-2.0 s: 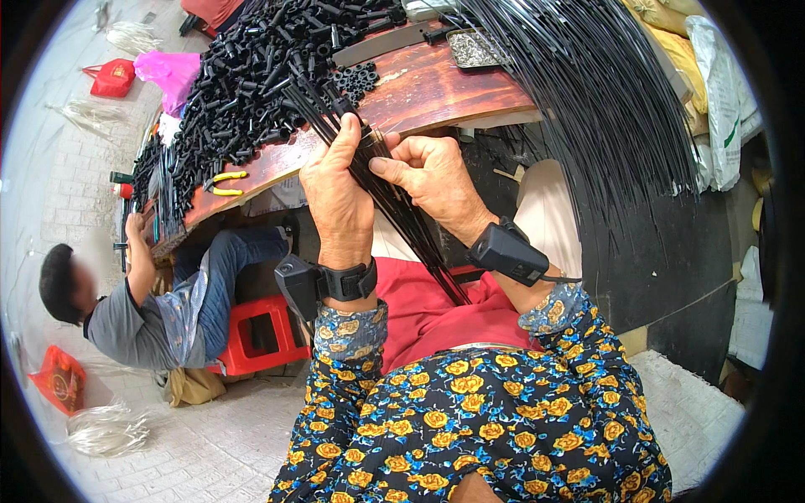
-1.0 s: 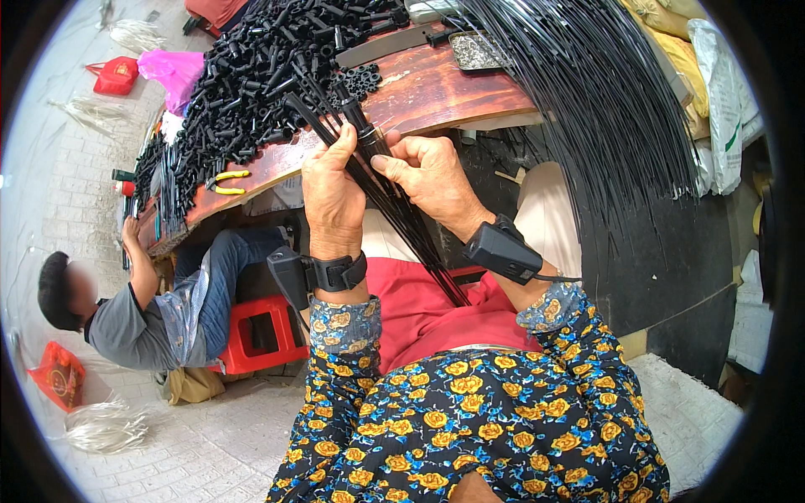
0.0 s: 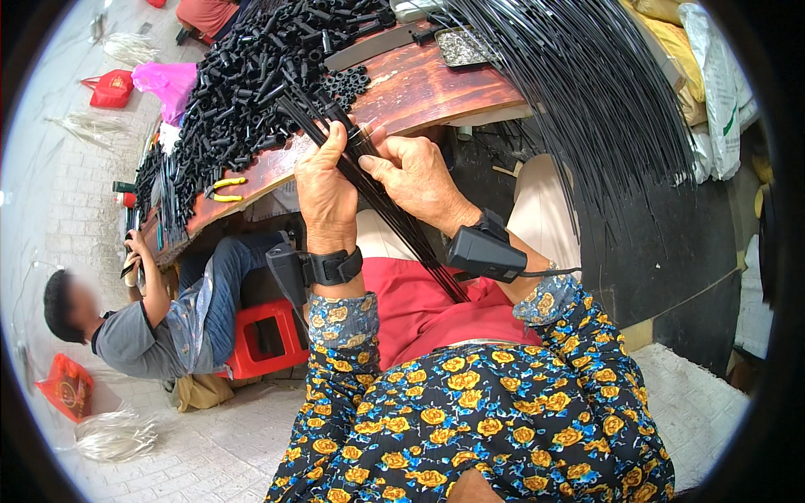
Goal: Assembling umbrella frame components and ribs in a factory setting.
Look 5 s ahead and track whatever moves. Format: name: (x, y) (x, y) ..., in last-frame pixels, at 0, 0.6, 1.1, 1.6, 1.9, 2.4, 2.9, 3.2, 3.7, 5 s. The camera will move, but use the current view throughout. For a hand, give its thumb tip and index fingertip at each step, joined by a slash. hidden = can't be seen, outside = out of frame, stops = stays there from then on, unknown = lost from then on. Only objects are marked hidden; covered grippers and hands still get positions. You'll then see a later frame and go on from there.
left hand: (331, 126)/(349, 123) (333, 128)/(342, 121) (336, 130)/(340, 123) (346, 129)/(351, 121) (338, 132)/(350, 128) (335, 137)/(347, 135) (326, 141)/(349, 138) (321, 147)/(353, 136) (313, 159)/(346, 144) (317, 149)/(349, 140)
right hand: (364, 164)/(372, 165) (356, 154)/(376, 162) (355, 152)/(374, 162) (359, 159)/(384, 169) (370, 166)/(380, 174) (373, 161)/(389, 182) (364, 163)/(381, 183) (360, 162)/(371, 180) (360, 171)/(368, 182) (361, 168)/(362, 169)

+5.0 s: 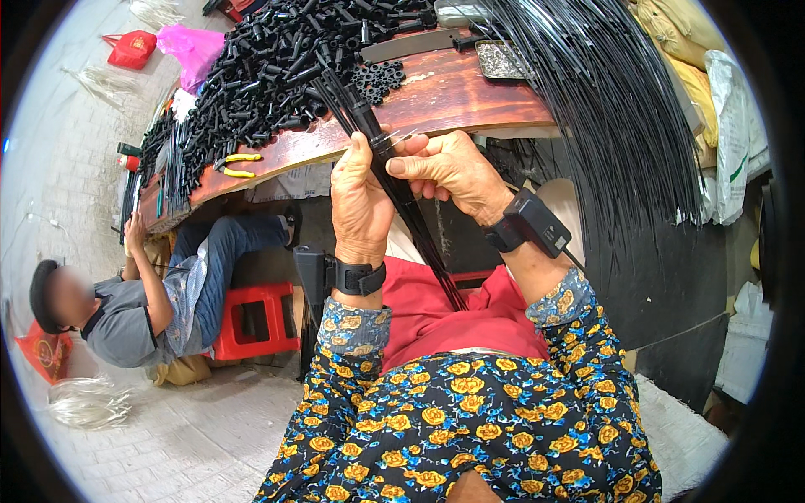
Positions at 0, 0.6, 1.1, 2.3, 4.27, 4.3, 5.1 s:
black umbrella rib assembly with runner and wire: (396, 190) (398, 188) (397, 190) (386, 189) (379, 188) (379, 188) (378, 179)
left hand: (350, 135)/(383, 132) (350, 136)/(388, 128) (354, 139)/(398, 140) (346, 154)/(391, 140) (342, 161)/(393, 171) (342, 161)/(392, 171) (342, 155)/(390, 162)
right hand: (394, 161)/(391, 163) (398, 157)/(399, 166) (399, 166)/(392, 144) (393, 167)/(386, 143) (502, 67)/(501, 72) (505, 67)/(505, 71) (542, 64)/(531, 60)

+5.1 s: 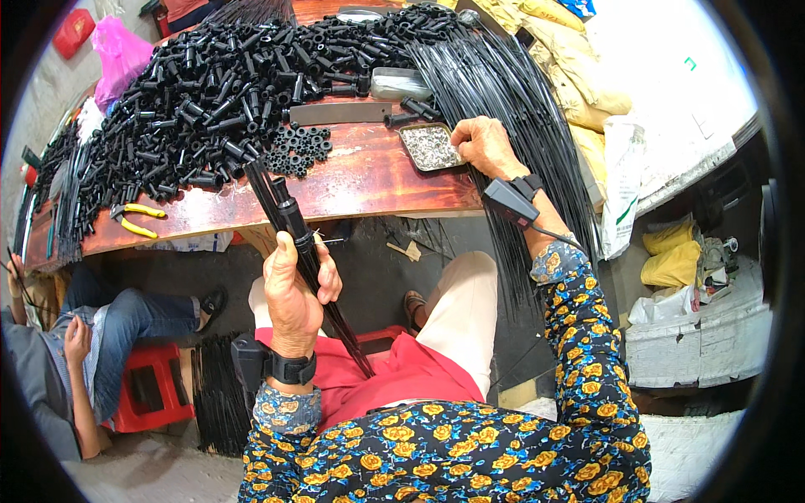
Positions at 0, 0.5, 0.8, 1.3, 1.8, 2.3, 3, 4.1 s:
black umbrella rib assembly with runner and wire: (308, 264) (310, 265) (307, 261) (301, 267) (294, 268) (288, 269) (285, 267) (269, 264)
large pile of long black umbrella ribs: (516, 132) (516, 132) (512, 132) (520, 132) (516, 128) (520, 126) (525, 124) (535, 127)
right hand: (464, 146)/(453, 141) (466, 144)/(462, 141) (470, 176)/(461, 143) (487, 167)/(478, 157) (479, 152)/(470, 144) (488, 139)/(480, 128) (483, 136)/(482, 133) (503, 118)/(489, 113)

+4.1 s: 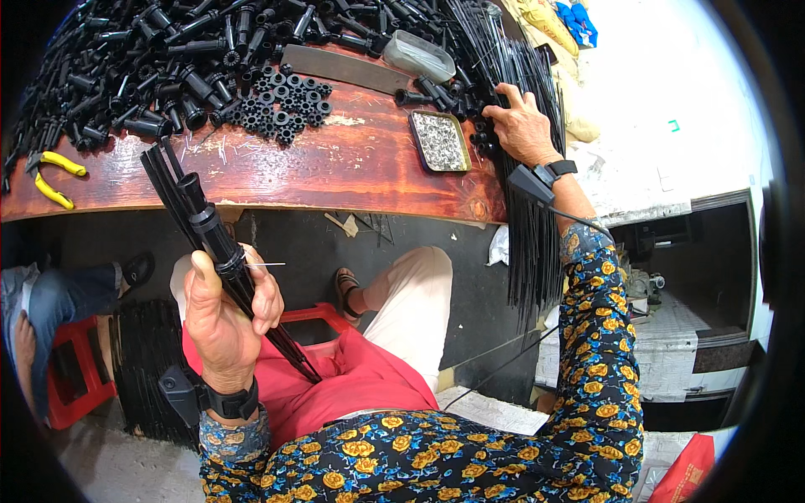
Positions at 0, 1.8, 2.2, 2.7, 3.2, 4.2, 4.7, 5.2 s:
black umbrella rib assembly with runner and wire: (230, 268) (223, 267) (217, 266) (225, 281) (227, 280) (228, 279) (253, 302) (248, 305)
left hand: (186, 250)/(253, 271) (180, 256)/(245, 273) (175, 254)/(240, 274) (177, 258)/(240, 278) (179, 253)/(241, 276) (178, 255)/(241, 276) (224, 271)/(268, 286) (281, 258)/(304, 256)
right hand: (502, 124)/(489, 114) (495, 126)/(483, 100) (504, 123)/(494, 99) (493, 114)/(487, 99) (485, 106)/(470, 91) (500, 111)/(494, 105) stops

